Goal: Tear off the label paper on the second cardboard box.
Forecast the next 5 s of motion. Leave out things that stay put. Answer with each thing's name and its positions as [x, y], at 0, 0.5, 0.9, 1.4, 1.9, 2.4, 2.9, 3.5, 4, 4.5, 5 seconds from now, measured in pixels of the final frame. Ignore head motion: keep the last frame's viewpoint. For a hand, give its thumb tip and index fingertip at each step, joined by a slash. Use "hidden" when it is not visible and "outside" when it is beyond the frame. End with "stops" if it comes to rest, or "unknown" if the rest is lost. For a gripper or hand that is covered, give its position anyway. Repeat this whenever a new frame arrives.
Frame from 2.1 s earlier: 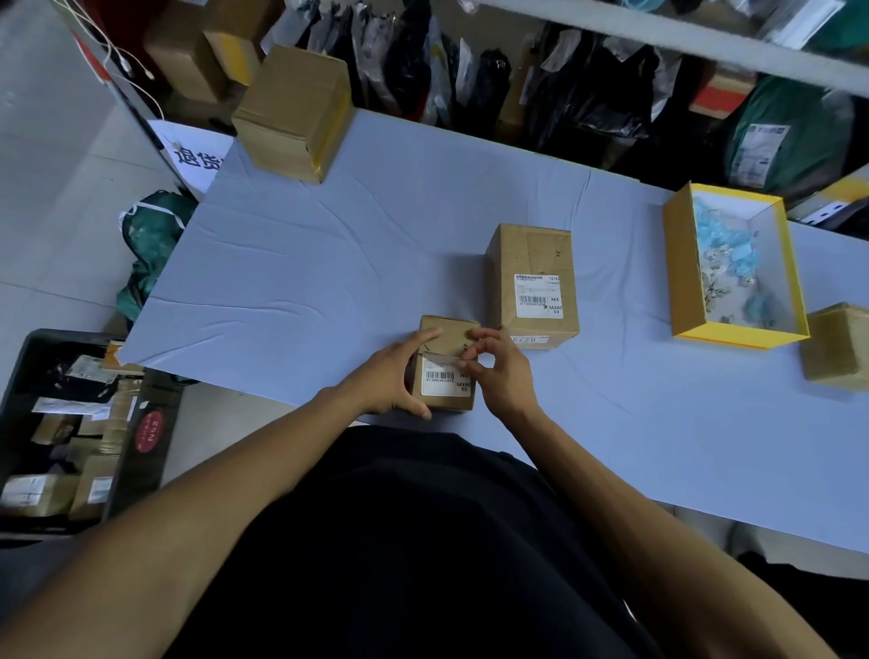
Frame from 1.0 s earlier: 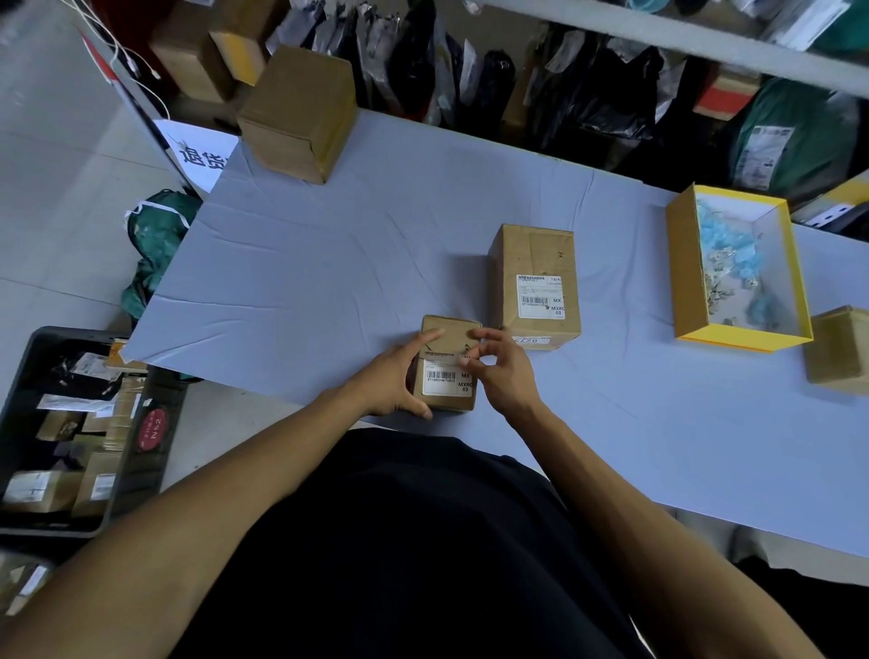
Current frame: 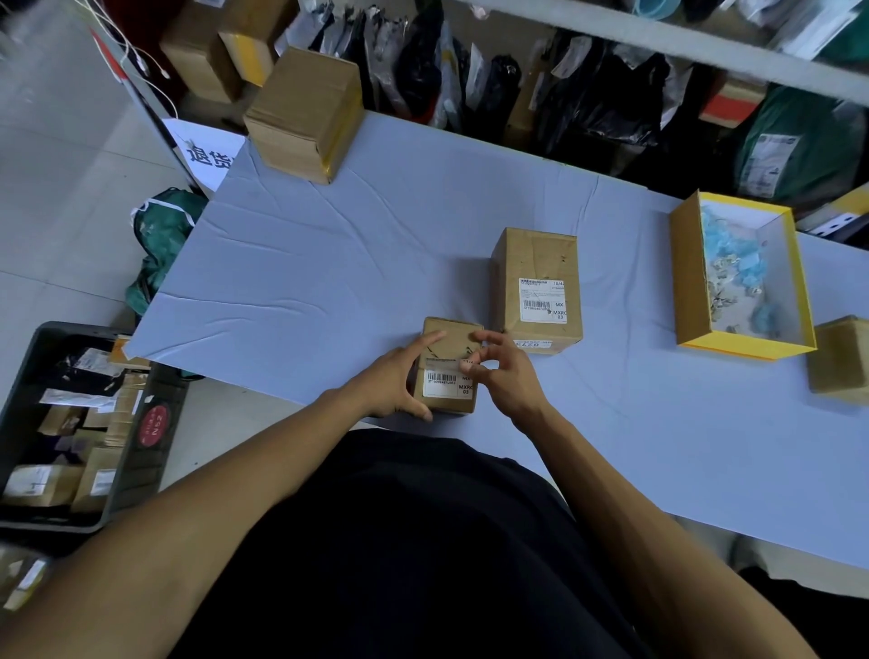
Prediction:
small cardboard box: [448, 364] [448, 364] [448, 364] [448, 363] [447, 364] [448, 364] [448, 365] [449, 364] [448, 365] [449, 368] [426, 357]
small white barcode label: [447, 380] [446, 380] [448, 380] [447, 380] [446, 380] [447, 382] [447, 383] [451, 383] [454, 374] [466, 337] [432, 273]
left hand: [434, 421]/[444, 331] [433, 420]/[444, 331] [433, 421]/[444, 332] [434, 421]/[445, 332] [433, 421]/[443, 333] [433, 421]/[441, 334] [432, 421]/[441, 333] [433, 420]/[442, 332] [433, 421]/[441, 334] [444, 402]/[443, 309] [431, 403]/[429, 316]
right hand: [463, 364]/[473, 353] [463, 363]/[472, 354] [463, 363]/[471, 363] [465, 364]/[473, 354] [462, 364]/[471, 371] [462, 366]/[473, 374] [464, 366]/[475, 373] [468, 367]/[478, 375] [470, 361]/[480, 371] [491, 332]/[492, 332] [419, 406]/[433, 301]

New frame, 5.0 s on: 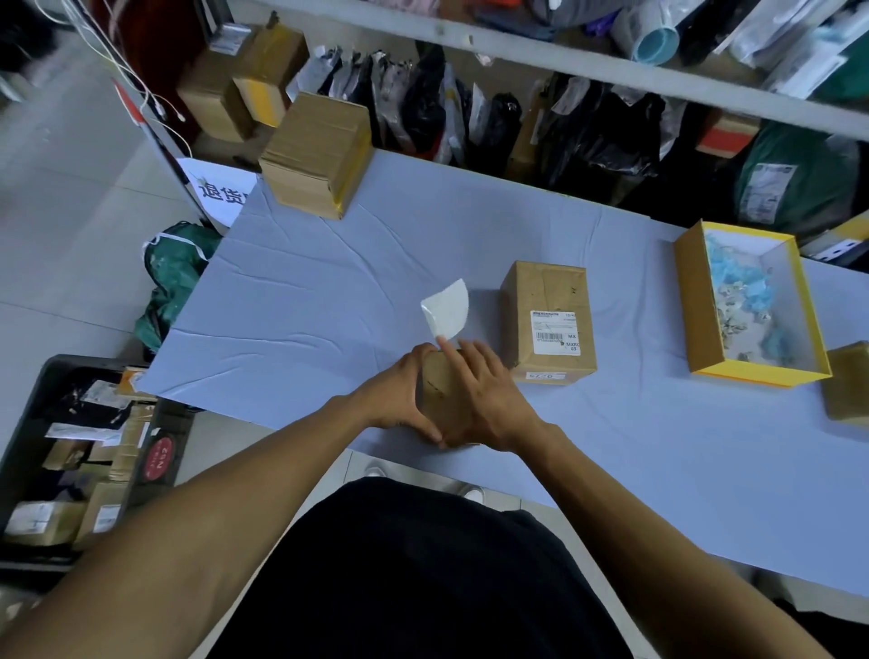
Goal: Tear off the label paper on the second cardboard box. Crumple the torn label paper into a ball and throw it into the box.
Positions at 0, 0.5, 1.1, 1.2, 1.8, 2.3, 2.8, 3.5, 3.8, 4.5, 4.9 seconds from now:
small cardboard box: [443, 394] [455, 399] [453, 402] [451, 402] [450, 406] [443, 407] [449, 407] stops
small white barcode label: [445, 308] [442, 302] [477, 307] [484, 308] [475, 313] [463, 320] [451, 314] [453, 280] [480, 261] [496, 241] [497, 233]
left hand: [448, 440]/[442, 350] [449, 404]/[439, 362] [461, 432]/[447, 350] [461, 407]/[445, 359] [470, 404]/[454, 364] [452, 456]/[430, 350] [456, 390]/[439, 362] [446, 288]/[445, 274] [468, 256]/[478, 256] [501, 251]/[504, 234] [493, 217]/[492, 225]
right hand: [435, 443]/[447, 336] [451, 400]/[449, 320] [456, 421]/[471, 331] [461, 395]/[477, 323] [466, 406]/[471, 327] [442, 458]/[455, 344] [452, 382]/[454, 328] [461, 291]/[464, 290] [480, 261]/[491, 250] [509, 240]/[514, 235] [499, 239]/[505, 235]

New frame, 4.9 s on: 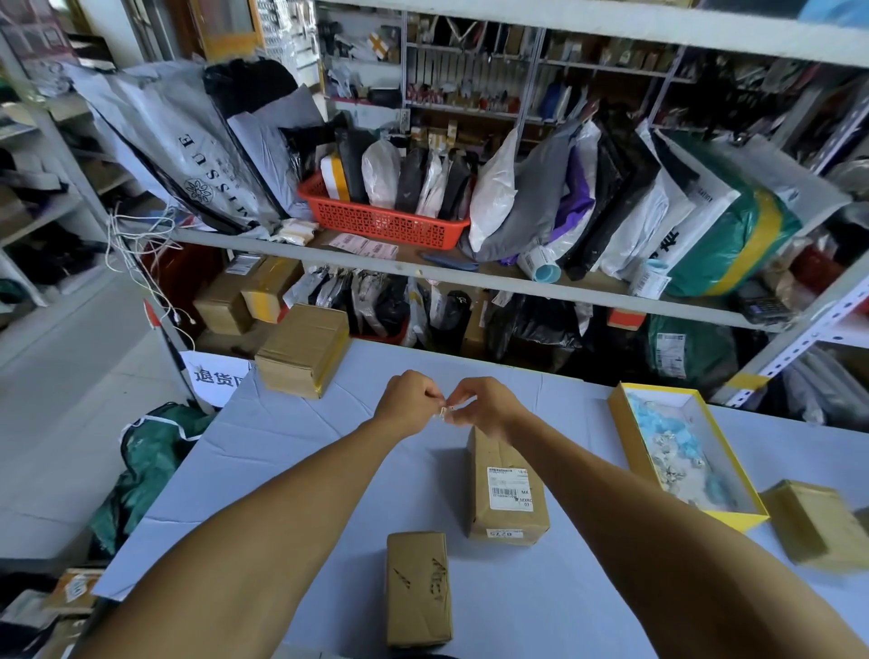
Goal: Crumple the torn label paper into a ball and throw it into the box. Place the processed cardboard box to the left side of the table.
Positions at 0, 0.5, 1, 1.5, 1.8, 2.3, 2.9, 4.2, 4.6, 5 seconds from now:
small white barcode label: [444, 410] [459, 402] [508, 402] [538, 394] hidden hidden hidden hidden hidden hidden
left hand: [440, 398]/[441, 403] [452, 400]/[453, 400] [501, 394]/[506, 401] [544, 396]/[530, 408] [568, 406]/[558, 412] [732, 431]/[721, 415] [734, 409]/[736, 421] [554, 469]/[529, 400] [424, 620]/[397, 503] [403, 642]/[409, 556]
right hand: [445, 416]/[450, 412] [472, 403]/[466, 405] [515, 402]/[519, 407] [546, 389]/[537, 402] [611, 398]/[588, 396] [791, 430]/[777, 424] [790, 419]/[778, 421] [603, 438]/[583, 411] [473, 550]/[465, 507] outside/[430, 557]

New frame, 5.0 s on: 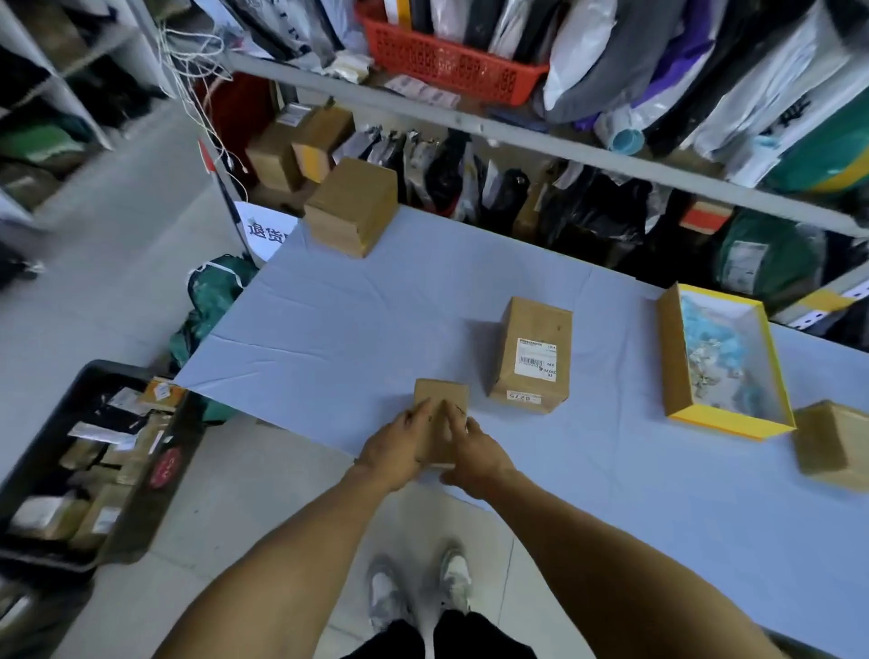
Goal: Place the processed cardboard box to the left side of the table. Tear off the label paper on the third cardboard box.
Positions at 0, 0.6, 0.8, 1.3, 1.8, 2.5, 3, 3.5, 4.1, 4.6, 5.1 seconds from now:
small cardboard box: [439, 421] [410, 269] [421, 239] [431, 226] [424, 223] stops
medium cardboard box: [534, 353] [534, 353] [534, 353] [534, 353] [530, 353] [525, 353] [417, 398] [413, 413] stops
square white shipping label: [535, 359] [535, 359] hidden hidden hidden [524, 357] [406, 407] [399, 427] stops
left hand: [420, 458]/[433, 396] [384, 292]/[395, 242] [397, 254]/[409, 208] [404, 234]/[423, 207] [403, 234]/[419, 206] [505, 397]/[508, 323] [393, 443]/[389, 369] [383, 450]/[390, 381] [389, 453]/[389, 385] stops
right hand: [445, 476]/[452, 400] [412, 299]/[419, 242] [422, 262]/[427, 211] [427, 239]/[439, 208] [424, 241]/[433, 209] [514, 389]/[541, 337] [395, 442]/[443, 381] [412, 426]/[418, 408] [419, 430]/[418, 413] [419, 431]/[412, 418] [423, 429]/[421, 424]

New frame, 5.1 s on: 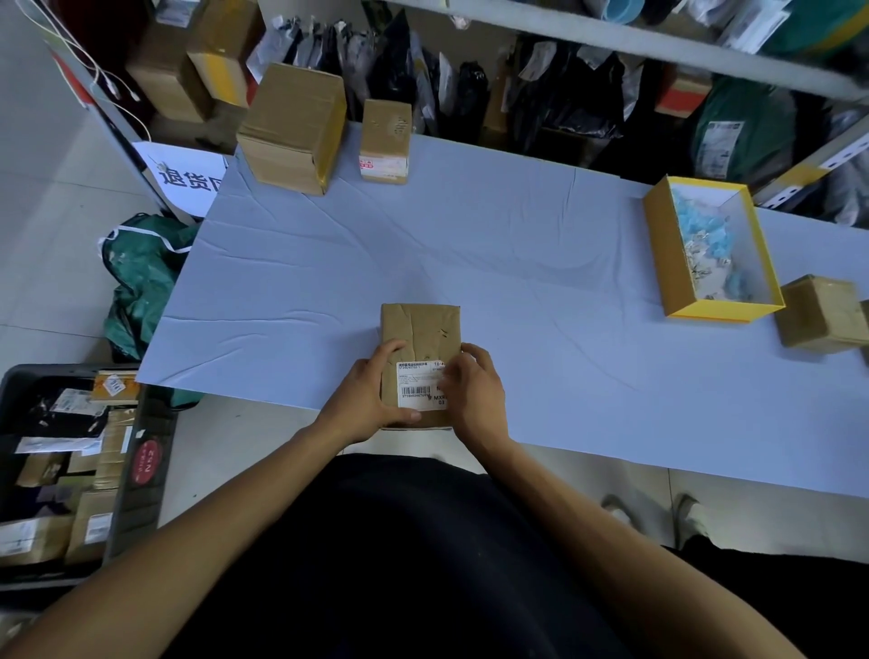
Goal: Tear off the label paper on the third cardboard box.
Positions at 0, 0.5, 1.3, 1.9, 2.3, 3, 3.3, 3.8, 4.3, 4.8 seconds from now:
medium cardboard box: [420, 364] [421, 366] [421, 365] [420, 363] [437, 350] stops
square white shipping label: [421, 385] [422, 386] [422, 385] [422, 385] [421, 365] stops
left hand: [421, 414]/[402, 341] [421, 414]/[403, 341] [421, 414]/[403, 343] [420, 416]/[401, 341] [402, 377]/[405, 328] [400, 376]/[406, 329] [400, 374]/[405, 329] [409, 389]/[406, 330] stops
right hand: [451, 381]/[446, 375] [451, 383]/[444, 376] [441, 378]/[438, 366] [437, 365]/[441, 368] [441, 355]/[447, 360] [445, 356]/[450, 363] [445, 356]/[452, 362] [444, 354]/[453, 362] [448, 356]/[464, 363] [444, 354]/[455, 361]

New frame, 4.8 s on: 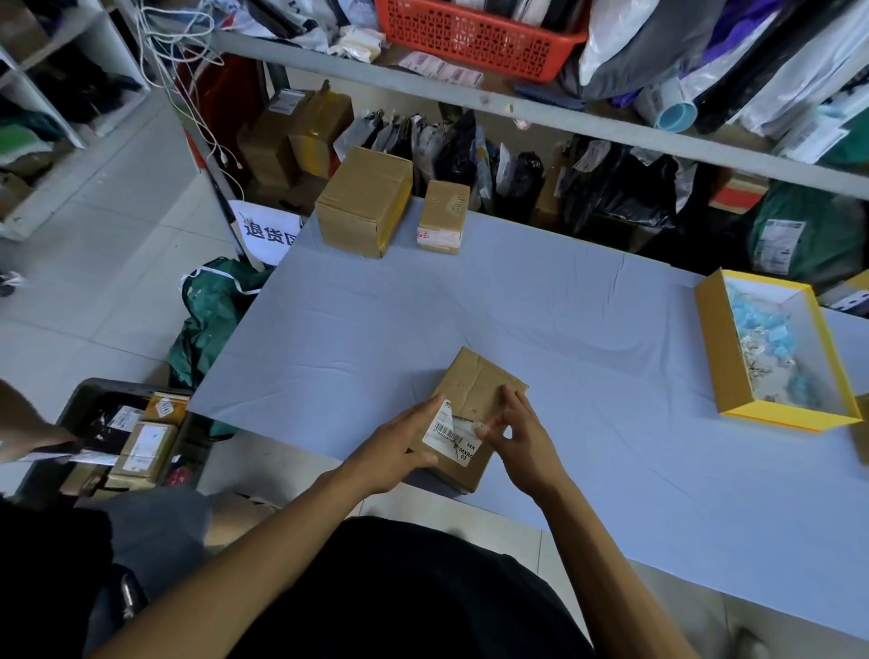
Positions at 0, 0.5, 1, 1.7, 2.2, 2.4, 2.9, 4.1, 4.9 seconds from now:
medium cardboard box: [470, 417] [474, 386] [475, 384] [474, 392] [490, 379] stops
square white shipping label: [455, 435] [466, 394] [474, 388] [447, 305] [510, 301] [512, 297] [523, 297] [529, 302] [530, 304]
left hand: [432, 455]/[442, 395] [432, 414]/[451, 365] [431, 408]/[450, 360] [428, 383]/[455, 362] [468, 382]/[424, 349] [456, 362]/[453, 322] [481, 354]/[492, 330] [496, 360]/[505, 338] [499, 359]/[508, 334]
right hand: [475, 423]/[486, 432] [483, 391]/[492, 409] [486, 382]/[500, 395] [478, 417]/[462, 318] [489, 396]/[518, 312] [495, 404]/[519, 309] [487, 402]/[528, 313] [482, 392]/[532, 316] [481, 390]/[531, 316]

